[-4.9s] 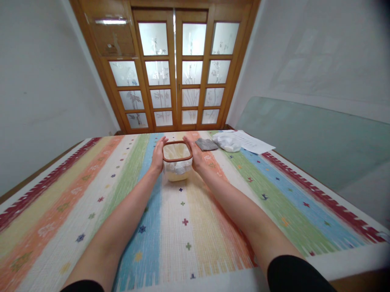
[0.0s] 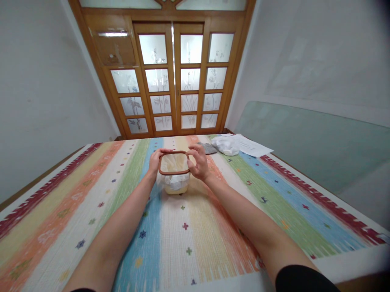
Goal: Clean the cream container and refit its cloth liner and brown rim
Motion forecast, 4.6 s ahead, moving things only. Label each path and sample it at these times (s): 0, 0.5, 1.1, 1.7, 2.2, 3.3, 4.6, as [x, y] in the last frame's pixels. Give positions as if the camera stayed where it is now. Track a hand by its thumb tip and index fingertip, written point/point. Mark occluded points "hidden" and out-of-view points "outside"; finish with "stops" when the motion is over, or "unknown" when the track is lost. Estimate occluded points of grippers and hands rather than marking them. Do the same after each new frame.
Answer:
cream plastic container: [176, 180] [174, 181] [174, 175] [177, 172] [177, 170] stops
thin white cloth liner: [175, 177] [173, 178] [173, 168] [178, 164] stops
brown square rim: [175, 163] [173, 163] [177, 156] [180, 152] [177, 152] stops
right hand: [187, 162]/[185, 156] [187, 155]/[181, 149] [178, 164]/[183, 146] [182, 158]/[190, 140] [178, 161]/[189, 143] [180, 162]/[187, 144] [177, 166]/[185, 140]

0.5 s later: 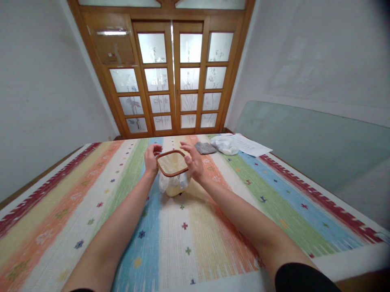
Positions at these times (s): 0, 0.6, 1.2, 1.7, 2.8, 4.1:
cream plastic container: [174, 181] [173, 174] [176, 172] [176, 170] stops
thin white cloth liner: [173, 178] [173, 168] [178, 164] stops
brown square rim: [173, 163] [177, 156] [180, 152] [177, 152] stops
right hand: [187, 155]/[181, 149] [178, 163]/[183, 146] [182, 158]/[190, 140] [178, 161]/[189, 143] [180, 162]/[187, 144] [177, 166]/[185, 140]

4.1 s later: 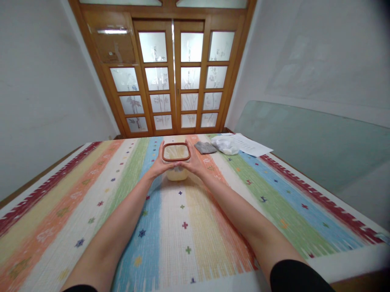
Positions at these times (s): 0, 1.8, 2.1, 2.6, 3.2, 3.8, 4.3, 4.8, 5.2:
cream plastic container: [177, 168] [214, 154] [216, 152] [211, 149] stops
thin white cloth liner: [177, 162] [214, 148] [216, 146] [212, 143] stops
brown square rim: [176, 152] [216, 140] [218, 139] [213, 136] stops
left hand: [179, 164]/[163, 140] [184, 177]/[185, 169] [184, 177]/[185, 169] [183, 178]/[185, 170] [179, 173]/[179, 167] [171, 171]/[170, 163] [169, 169]/[169, 167] stops
right hand: [177, 165]/[185, 140] [210, 151]/[230, 141] [210, 150]/[232, 144] [210, 157]/[208, 160] [192, 164]/[191, 165] [177, 170]/[176, 163] stops

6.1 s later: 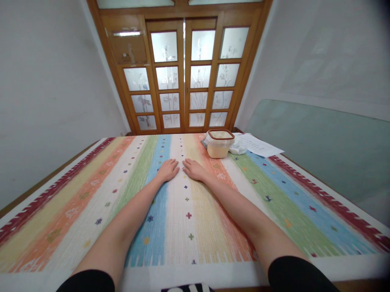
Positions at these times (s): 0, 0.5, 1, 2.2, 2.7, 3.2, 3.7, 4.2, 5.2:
right hand: [183, 169]/[182, 163] [182, 172]/[183, 163] [184, 169]/[183, 161] [180, 174]/[182, 164] [181, 173]/[181, 164] [181, 173]/[181, 164] [181, 173]/[182, 165] [181, 173]/[181, 165] [234, 149]/[230, 149]

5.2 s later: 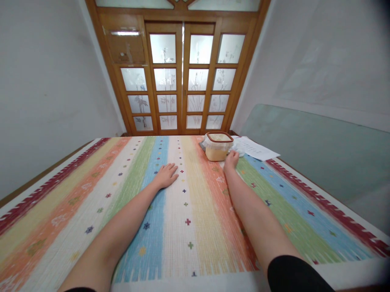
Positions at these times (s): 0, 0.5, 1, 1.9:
cream plastic container: [217, 150] [203, 155] [180, 164] [178, 162]
thin white cloth liner: [218, 144] [202, 149] [180, 157] [176, 159]
brown square rim: [219, 137] [204, 142] [180, 149] [179, 150]
left hand: [178, 175]/[178, 168] [178, 175]/[178, 167] [179, 173]/[174, 163] [178, 171]/[170, 157]
right hand: [233, 152]/[228, 152] [223, 146]/[216, 150] unknown

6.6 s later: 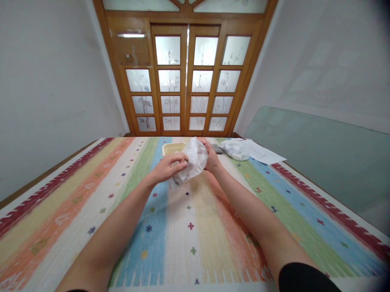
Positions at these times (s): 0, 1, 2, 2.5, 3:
thin white cloth liner: [191, 161] [187, 162] [182, 164] [187, 154] [192, 166]
left hand: [187, 164]/[178, 169] [172, 152]/[175, 153] [169, 155]/[174, 146] [193, 168]/[190, 153] [195, 177]/[203, 176]

